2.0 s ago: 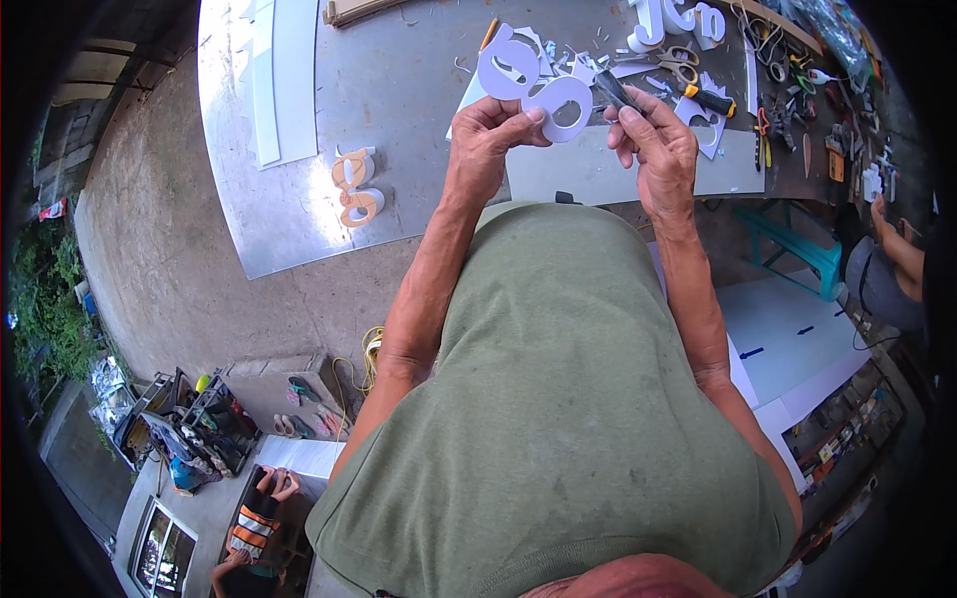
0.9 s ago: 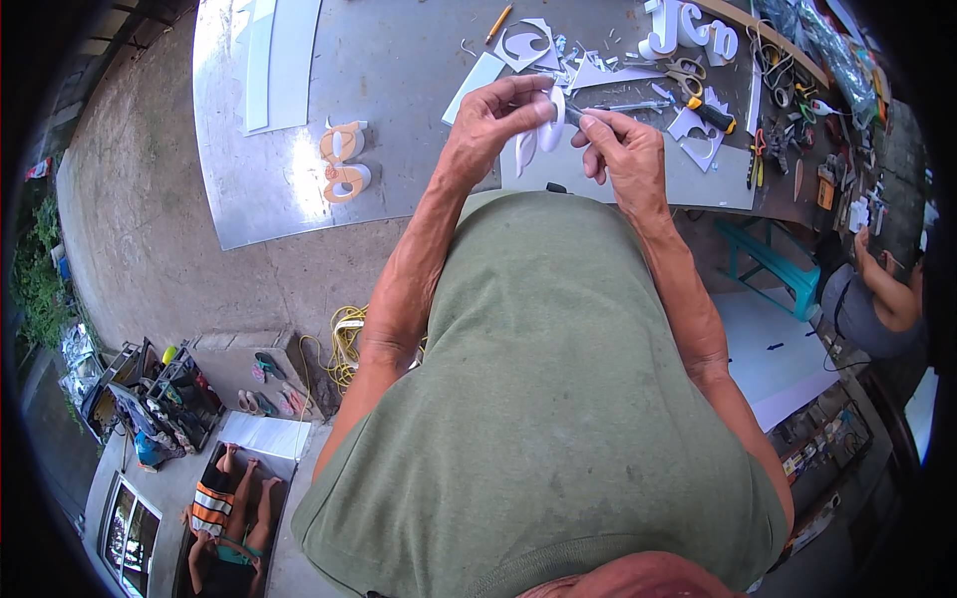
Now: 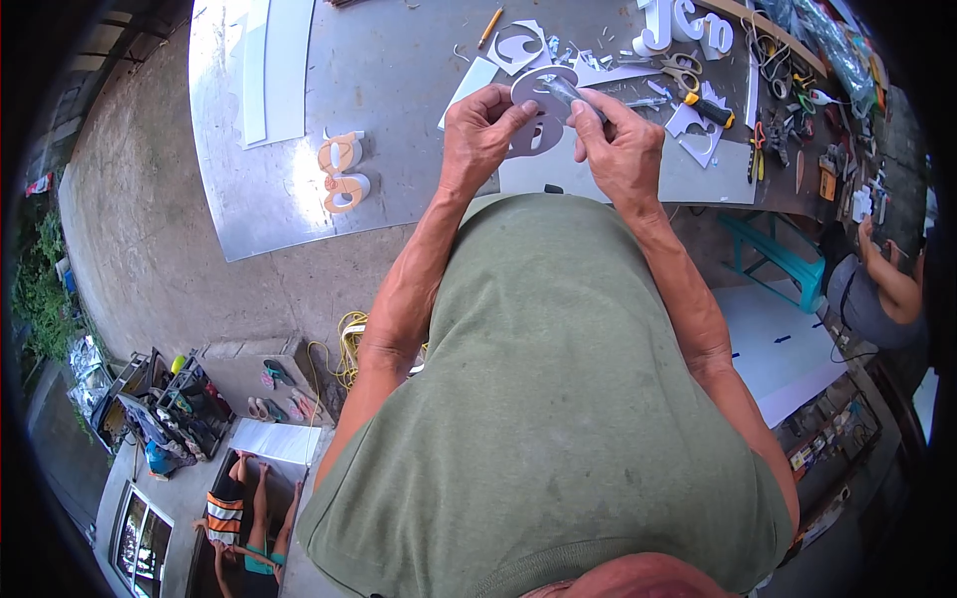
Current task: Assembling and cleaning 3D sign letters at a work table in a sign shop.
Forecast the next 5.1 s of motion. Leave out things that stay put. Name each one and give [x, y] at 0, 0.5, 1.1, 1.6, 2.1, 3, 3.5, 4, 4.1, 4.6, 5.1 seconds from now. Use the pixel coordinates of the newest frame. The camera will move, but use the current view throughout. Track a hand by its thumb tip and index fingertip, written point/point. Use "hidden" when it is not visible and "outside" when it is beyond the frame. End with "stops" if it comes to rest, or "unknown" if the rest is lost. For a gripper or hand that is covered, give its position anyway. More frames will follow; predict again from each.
gray sandpaper roll: [570, 96] [569, 99] [561, 108] hidden hidden [558, 111] [556, 110] hidden hidden hidden hidden
right hand: [577, 107]/[577, 100] [573, 108]/[575, 115] [566, 113]/[564, 122] [560, 105]/[557, 116] [567, 103]/[560, 113] [557, 113]/[560, 120] [556, 115]/[559, 125] [557, 100]/[552, 112] [566, 105]/[559, 116] stops

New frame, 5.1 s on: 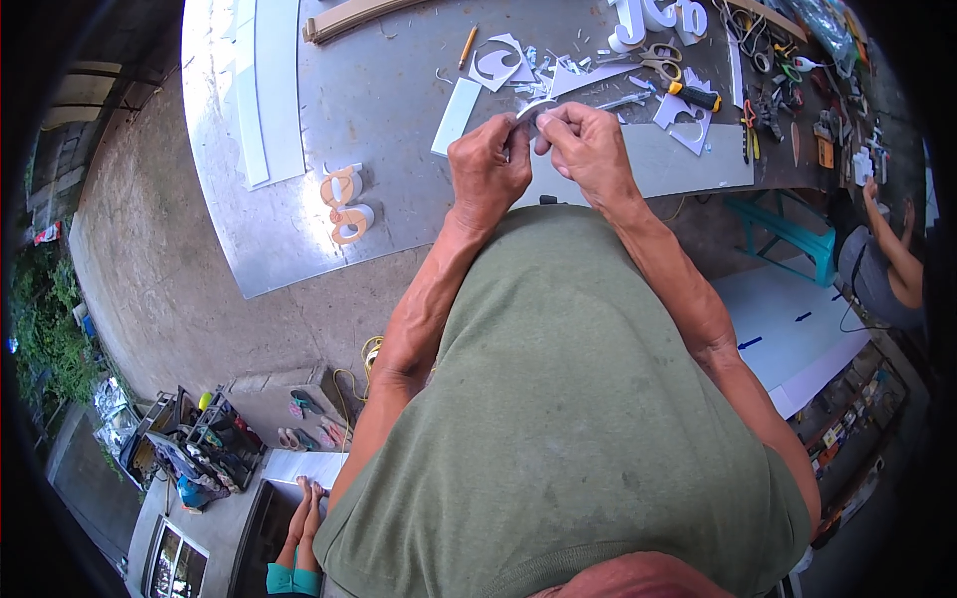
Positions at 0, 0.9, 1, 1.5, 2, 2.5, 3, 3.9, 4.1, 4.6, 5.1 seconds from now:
flat white letter g cutout: [531, 118] [529, 123] [530, 122] [524, 144] [494, 129] [497, 145] [498, 164] [469, 187] [474, 187] [468, 188] [471, 156]
gray sandpaper roll: hidden [551, 131] [552, 128] [548, 129] [589, 128] [565, 159] stops
left hand: [519, 131]/[517, 130] [521, 131]/[518, 126] [521, 131]/[520, 125] [515, 128]/[511, 125] [469, 104]/[477, 107] [491, 123]/[488, 128] [480, 141]/[486, 148] [456, 178]/[451, 166] [459, 179]/[453, 170] [449, 182]/[447, 173] [416, 186]/[393, 166]
right hand: [547, 121]/[540, 131] [546, 131]/[550, 134] [547, 127]/[551, 130] [541, 126]/[544, 134] [586, 130]/[587, 130] [519, 103]/[521, 115] [530, 100]/[527, 123] [499, 155]/[498, 144] [510, 126]/[505, 136] [509, 128]/[507, 148] [503, 165]/[495, 150]

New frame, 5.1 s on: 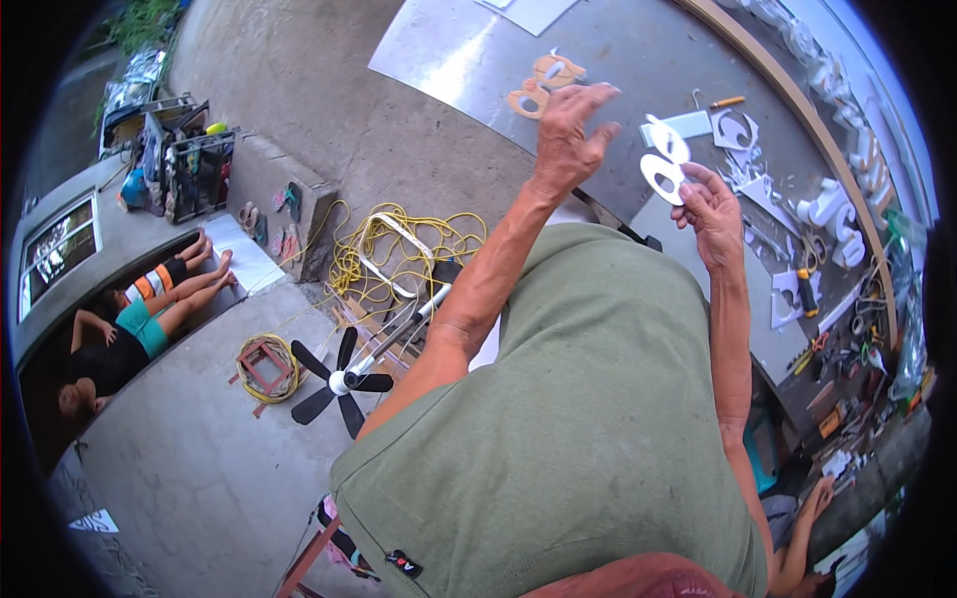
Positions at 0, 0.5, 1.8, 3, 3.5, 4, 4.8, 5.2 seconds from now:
flat white letter g cutout: [665, 158] [645, 124] [584, 90] [549, 100] stops
3D letter g with tan face: [544, 85] [541, 83] [552, 95] [546, 106] stops
left hand: [617, 133]/[623, 104] [547, 105]/[525, 59] [564, 93]/[542, 79] [554, 117]/[521, 81] [553, 114]/[523, 76] [551, 114]/[525, 77] [532, 123]/[526, 110] [534, 122]/[527, 108]
right hand: [683, 188]/[682, 173] [656, 148]/[659, 135] [608, 107]/[608, 98] [566, 101]/[571, 99] [567, 100]/[571, 99] [564, 101]/[568, 100] [560, 99]/[566, 102] [557, 93]/[569, 89]

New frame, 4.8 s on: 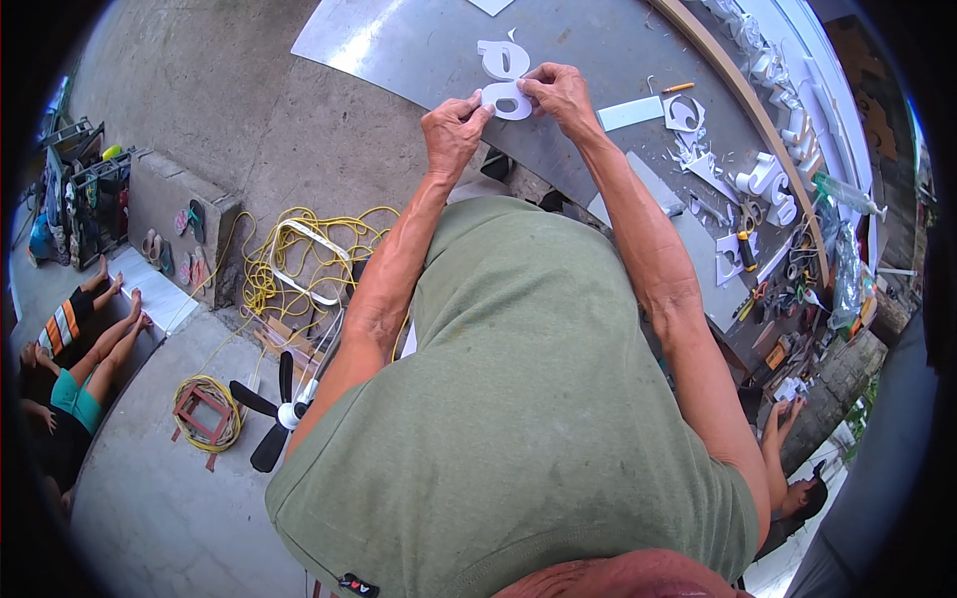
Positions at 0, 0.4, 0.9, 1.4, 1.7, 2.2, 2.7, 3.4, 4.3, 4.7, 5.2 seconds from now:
3D letter g with tan face: [505, 85] [505, 86] [502, 86] [518, 61] [572, 71] [581, 148] [600, 153] [590, 177] [579, 170] [568, 132] [574, 136]
left hand: [489, 108]/[481, 93] [489, 106]/[478, 91] [488, 111]/[478, 94] [507, 95]/[488, 78] [546, 59]/[549, 60] [568, 134]/[571, 54] [586, 168]/[607, 84] [572, 175]/[580, 114] [567, 154]/[574, 105] [550, 108]/[554, 75] [554, 112]/[557, 76]
right hand: [518, 82]/[523, 85] [517, 76]/[524, 72] [509, 72]/[518, 69] [531, 83]/[548, 37] [554, 106]/[554, 77] [585, 137]/[597, 90] [628, 142]/[638, 104] [608, 183]/[634, 128] [613, 158]/[622, 122] [596, 181]/[601, 148] [583, 186]/[599, 150]

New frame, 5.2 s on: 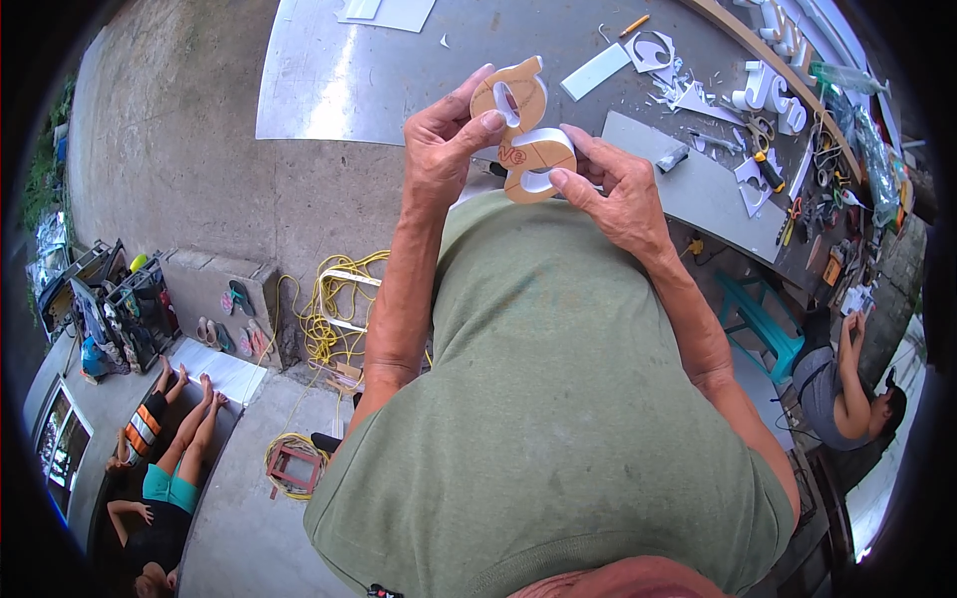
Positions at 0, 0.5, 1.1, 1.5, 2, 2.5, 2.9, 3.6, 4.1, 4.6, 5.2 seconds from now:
flat white letter g cutout: hidden hidden hidden hidden hidden [708, 73] [708, 73] [708, 73] [692, 59] [729, 116] [726, 59]
3D letter g with tan face: [523, 132] [542, 115] [558, 109] [578, 113] [619, 65] [718, 54] stops
left hand: [496, 115]/[489, 74] [523, 79]/[523, 80] [552, 93]/[481, 43] [582, 116]/[501, 28] [484, 117]/[475, 105] [469, 125]/[470, 115] [480, 118]/[478, 114] [662, 66]/[651, 43] [691, 65]/[674, 34] [684, 58]/[670, 39] [611, 97]/[605, 90]
right hand: [555, 177]/[563, 130] [581, 130]/[562, 137] [599, 144]/[577, 119] [614, 155]/[598, 108] [636, 91]/[622, 87] [726, 75]/[715, 82] [684, 133]/[680, 129] [689, 85]/[713, 80] [675, 70]/[717, 62] [706, 133]/[734, 124] [726, 119]/[737, 115]

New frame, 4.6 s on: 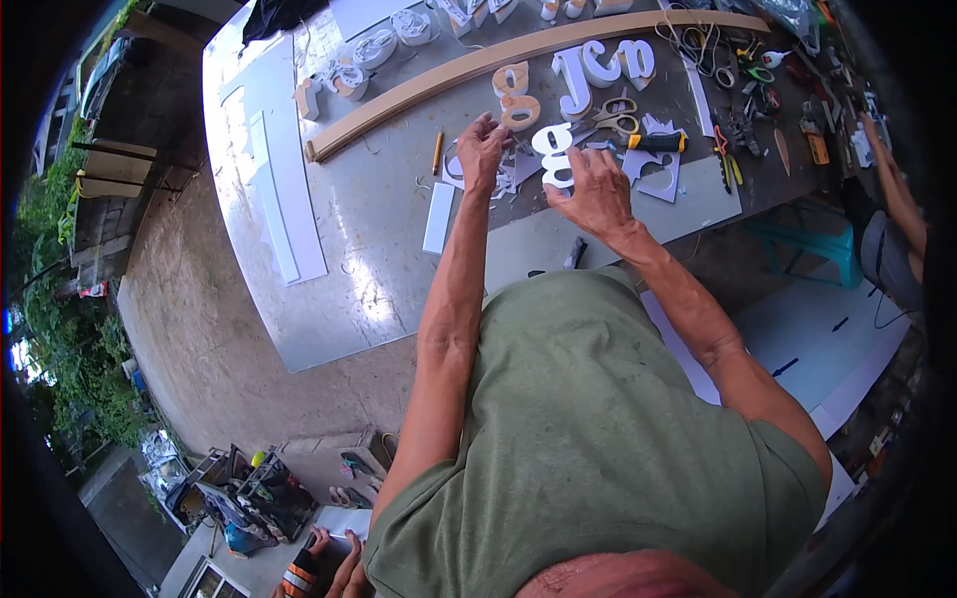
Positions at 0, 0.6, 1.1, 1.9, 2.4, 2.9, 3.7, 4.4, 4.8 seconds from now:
flat white letter g cutout: [555, 155] [520, 97] stops
gray sandpaper roll: [576, 251] [576, 251] [576, 251] [680, 165] hidden hidden hidden hidden hidden
yellow and black utility knife: [656, 142] [656, 142] [656, 142] [656, 142] [648, 143] [705, 140] [723, 134] [738, 131] [700, 134]
beige-handled scissors: [610, 118] [610, 118] [610, 118] [610, 118] [610, 118] [610, 118] [610, 118] [610, 118] [657, 141]
left hand: [502, 126]/[488, 115] [470, 223]/[467, 215] [505, 273]/[492, 248] [513, 268]/[505, 258] [567, 221]/[559, 211] [581, 144]/[581, 127] [577, 150]/[575, 135] [573, 154]/[569, 142] [632, 144]/[640, 138]
right hand: [551, 188]/[569, 153] [566, 150]/[574, 134] [609, 249]/[599, 225] [669, 171]/[675, 168] [663, 153]/[657, 133] [704, 150]/[685, 143] [711, 131]/[697, 131] [720, 133]/[713, 132] [683, 146]/[680, 130]

